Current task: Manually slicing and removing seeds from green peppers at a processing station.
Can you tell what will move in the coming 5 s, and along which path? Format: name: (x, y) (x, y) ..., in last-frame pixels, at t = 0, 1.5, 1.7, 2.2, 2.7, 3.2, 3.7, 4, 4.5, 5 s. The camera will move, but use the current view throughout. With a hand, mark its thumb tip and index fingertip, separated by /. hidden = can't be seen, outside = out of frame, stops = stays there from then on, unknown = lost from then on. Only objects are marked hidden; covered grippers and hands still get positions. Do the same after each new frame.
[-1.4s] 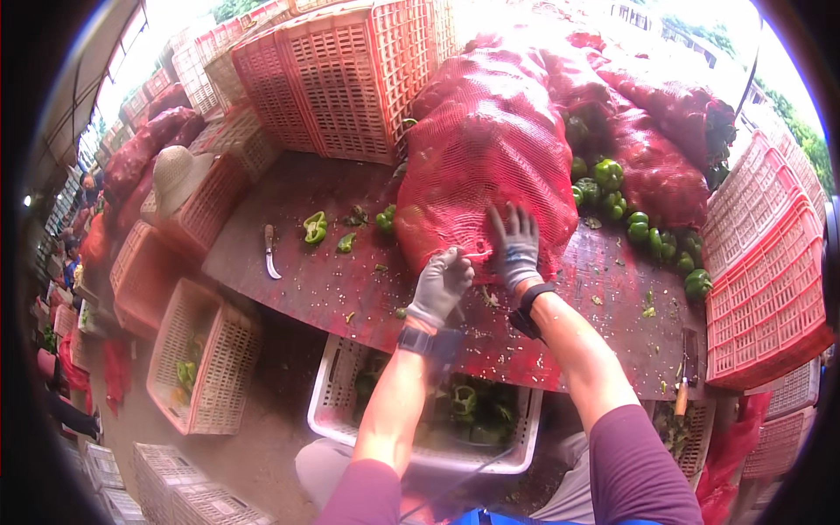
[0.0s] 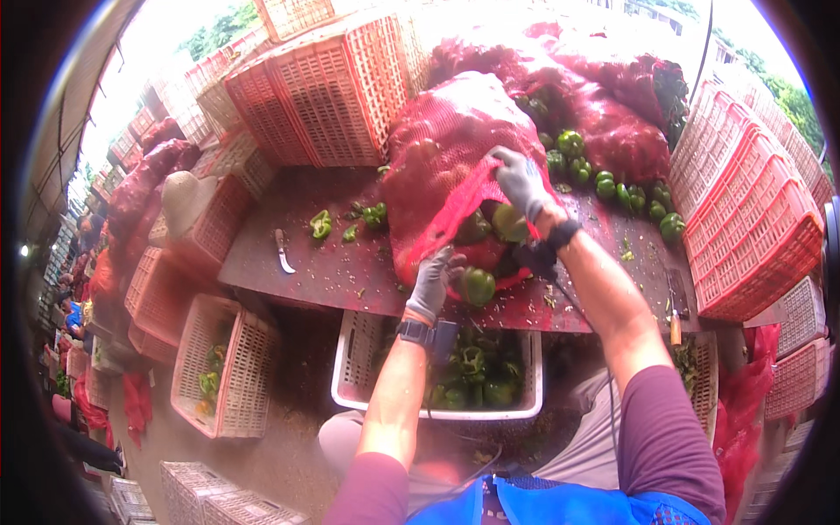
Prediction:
red mesh sack of peppers: (462, 171) (474, 195) stops
wooden-handled cleaver: (676, 302) (675, 290) (679, 292) (639, 297) (621, 277) (694, 204) (676, 226) (670, 236) (674, 266) (610, 308)
green bell pepper: (476, 286) (594, 287) (604, 289) (614, 287) (608, 284) stops
green bell pepper: (472, 227) (472, 227) (472, 227) (472, 227) (472, 227) (472, 227) (472, 227) (472, 227) (472, 227) (481, 279)
green bell pepper: (672, 227) (672, 227) (672, 227) (672, 227) (672, 227) (672, 227) (672, 227) (667, 222) (658, 222) (685, 242)
left hand: (443, 247)/(450, 241) (586, 305)/(579, 273) (583, 301)/(572, 278) (611, 287)/(598, 275) (600, 282)/(590, 279) (571, 288)/(561, 278) (569, 288)/(559, 280) (569, 292)/(559, 286) (569, 286)/(562, 278) (487, 286)/(464, 274)
right hand: (492, 167)/(486, 160) (664, 313)/(673, 296) (671, 305)/(679, 288) (630, 325)/(630, 318) (611, 307)/(611, 298) (683, 228)/(687, 223) (663, 227)/(664, 233) (660, 257)/(661, 258) (678, 299)/(678, 291) (609, 343)/(607, 336)

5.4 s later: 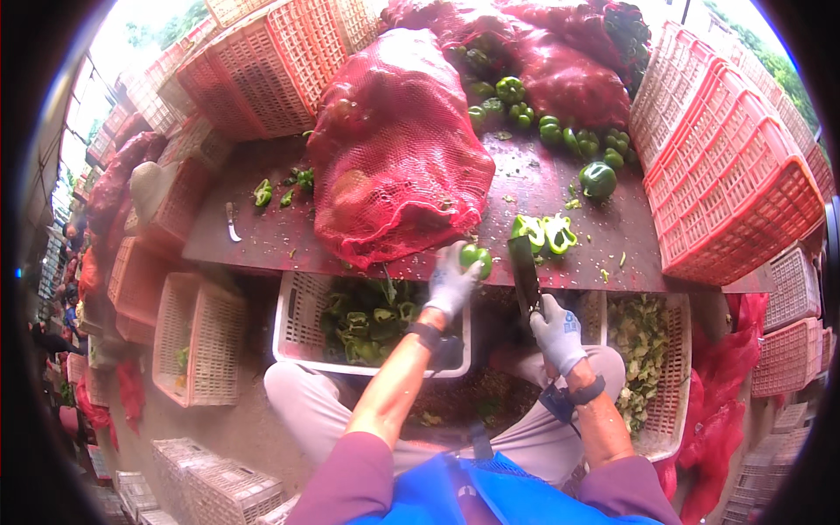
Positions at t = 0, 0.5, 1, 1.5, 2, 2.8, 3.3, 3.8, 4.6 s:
wooden-handled cleaver: (526, 278) (517, 264) (496, 238) (557, 200) (561, 246) (523, 232) (552, 228) (540, 233) (539, 235)
green bell pepper: (543, 235) (543, 235) (543, 235) (579, 199) (586, 210) stops
green bell pepper: (474, 260) (491, 251) (487, 242) (533, 201) (547, 200) stops
green bell pepper: hidden hidden hidden hidden (508, 260) (512, 237) (498, 252) stops
left hand: (476, 265)/(460, 244) (493, 249)/(476, 241) (483, 238)/(465, 222) (461, 218)/(446, 204) (501, 281)/(495, 246) (508, 259)/(504, 232) (436, 256)/(433, 254) (442, 179)/(439, 173) (467, 218)/(473, 206)
right hand: (533, 316)/(535, 310) (520, 304)/(525, 301) (506, 270)/(509, 264) (554, 231)/(560, 226) (564, 279)/(569, 274) (534, 256)/(537, 252) (555, 257)/(559, 253) (543, 263)/(550, 261) (540, 262)/(546, 258)

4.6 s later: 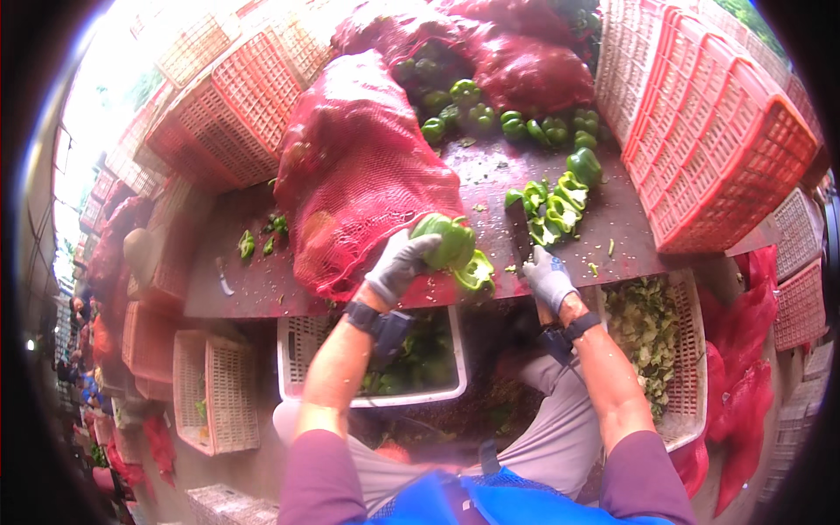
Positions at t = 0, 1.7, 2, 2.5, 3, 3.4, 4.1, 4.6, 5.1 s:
wooden-handled cleaver: (521, 239) (525, 209) (524, 205) (499, 233) (498, 244) (520, 225) (488, 234) (494, 256) (632, 230)
green bell pepper: (444, 243) (500, 226) (500, 223) (506, 226) (505, 220) (518, 188) hidden hidden hidden
green bell pepper: hidden hidden hidden hidden (409, 291) (488, 245) (488, 247) (452, 237) (451, 296)
left hand: (435, 240)/(442, 225) (444, 215)/(433, 223) (456, 194)/(444, 199) (397, 242)/(386, 238) (415, 316)/(392, 273) (500, 267)/(468, 231) (498, 269)/(478, 243) (457, 249)/(455, 233) (404, 294)/(447, 264)
right hand: (526, 267)/(533, 261) (536, 240)/(542, 231) (531, 238)/(540, 230) (525, 276)/(527, 268) (518, 275)/(520, 264) (539, 258)/(545, 250) (512, 266)/(516, 261) (518, 282)/(520, 271) (636, 248)/(640, 232)

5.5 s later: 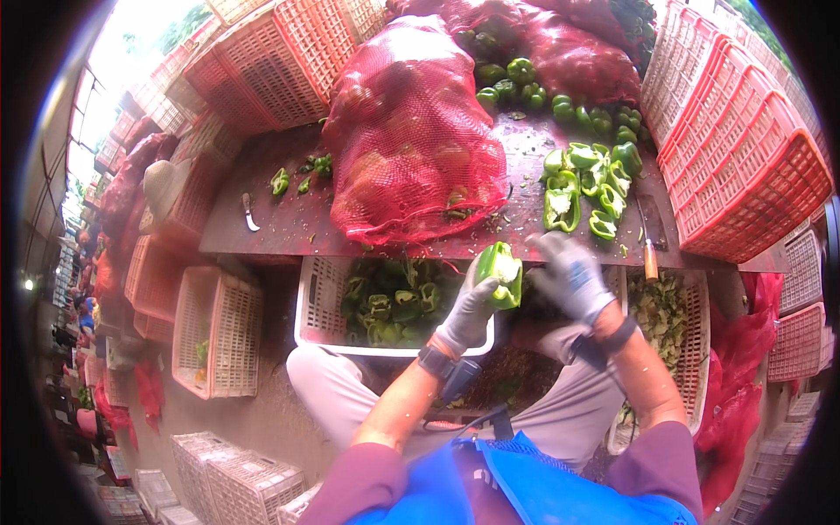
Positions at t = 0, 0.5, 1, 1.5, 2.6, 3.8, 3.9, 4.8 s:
green bell pepper: (499, 276) (474, 295) (464, 325) (437, 303) (414, 283) hidden hidden hidden
pepper seed core: hidden hidden (472, 297) (489, 275) (435, 276) (686, 379) (685, 379) hidden
left hand: (494, 281)/(497, 252) (479, 311)/(475, 269) (455, 325)/(472, 296) (435, 299)/(440, 275) (412, 285)/(404, 265) (177, 175)/(229, 149) (127, 177)/(183, 134) (362, 211)/(357, 206)
right hand: (549, 269)/(549, 235) (485, 302)/(480, 268) (464, 311)/(461, 288) (488, 270)/(476, 269) (447, 264)/(436, 271) (683, 372)/(692, 375) (682, 375)/(691, 377) (498, 269)/(493, 256)

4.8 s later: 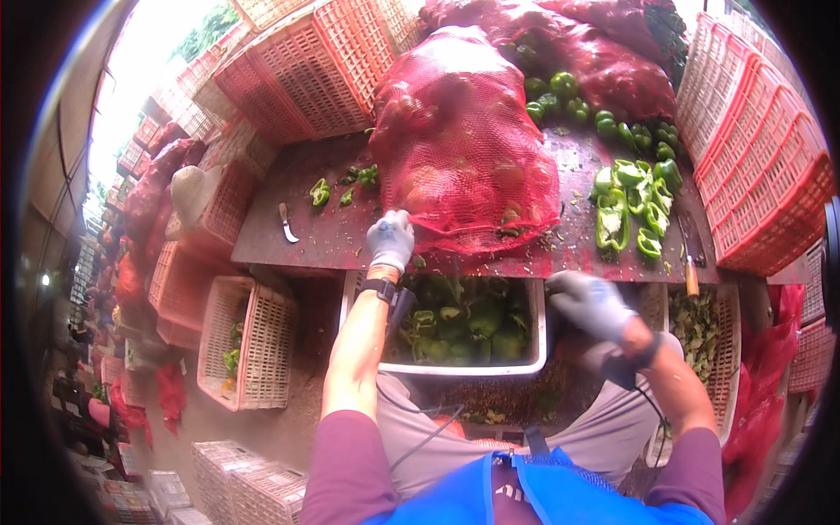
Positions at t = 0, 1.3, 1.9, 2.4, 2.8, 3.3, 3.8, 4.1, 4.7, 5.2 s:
green bell pepper: hidden (428, 237) (476, 295) (440, 314) (441, 304) (456, 317) (451, 315) (460, 315) (563, 294) hidden
left hand: (408, 226)/(403, 222) (376, 221)/(350, 211) (447, 302)/(461, 275) (415, 314)/(438, 294) (430, 317)/(431, 284) (465, 328)/(454, 302) (451, 324)/(445, 307) (429, 310)/(398, 289) (465, 320)/(448, 295) (449, 209)/(429, 199)
right hand: (557, 289)/(551, 276) (444, 251)/(431, 217) (465, 297)/(482, 265) (529, 242)/(538, 234) (459, 309)/(470, 283) (465, 332)/(469, 315) (461, 314)/(467, 290) (462, 329)/(464, 280) (556, 300)/(558, 282) (683, 306)/(692, 277)

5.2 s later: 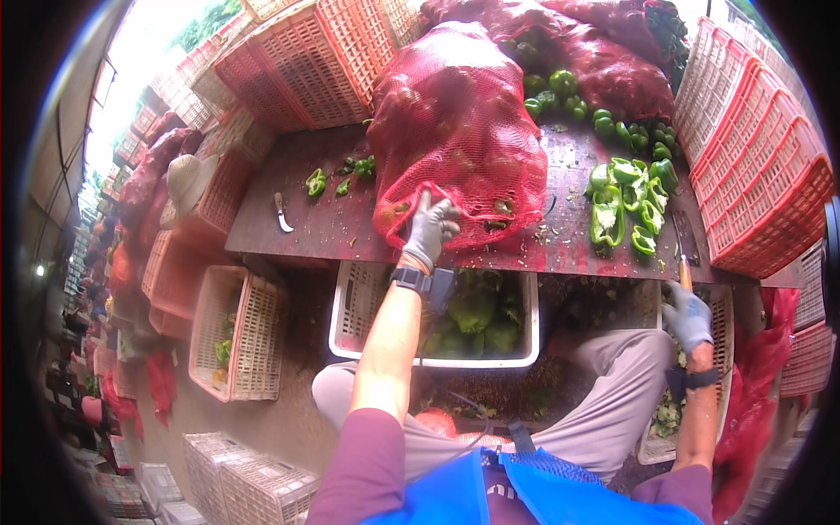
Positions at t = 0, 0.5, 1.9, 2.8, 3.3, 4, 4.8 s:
red mesh sack of peppers: (457, 135) (442, 120) (454, 144) stops
green bell pepper: hidden hidden (480, 296) (476, 286) (461, 297) (469, 294) hidden
left hand: (445, 202)/(425, 192) (369, 153)/(342, 121) (471, 307)/(470, 297) (465, 291)/(462, 265) (411, 272)/(422, 261) (466, 310)/(466, 289) (490, 241)/(497, 229)
right hand: (676, 304)/(685, 276) (447, 181)/(438, 164) (490, 307)/(479, 289) (483, 282)/(468, 271) (468, 302)/(478, 276) (471, 307)/(471, 284) (682, 298)/(689, 277)

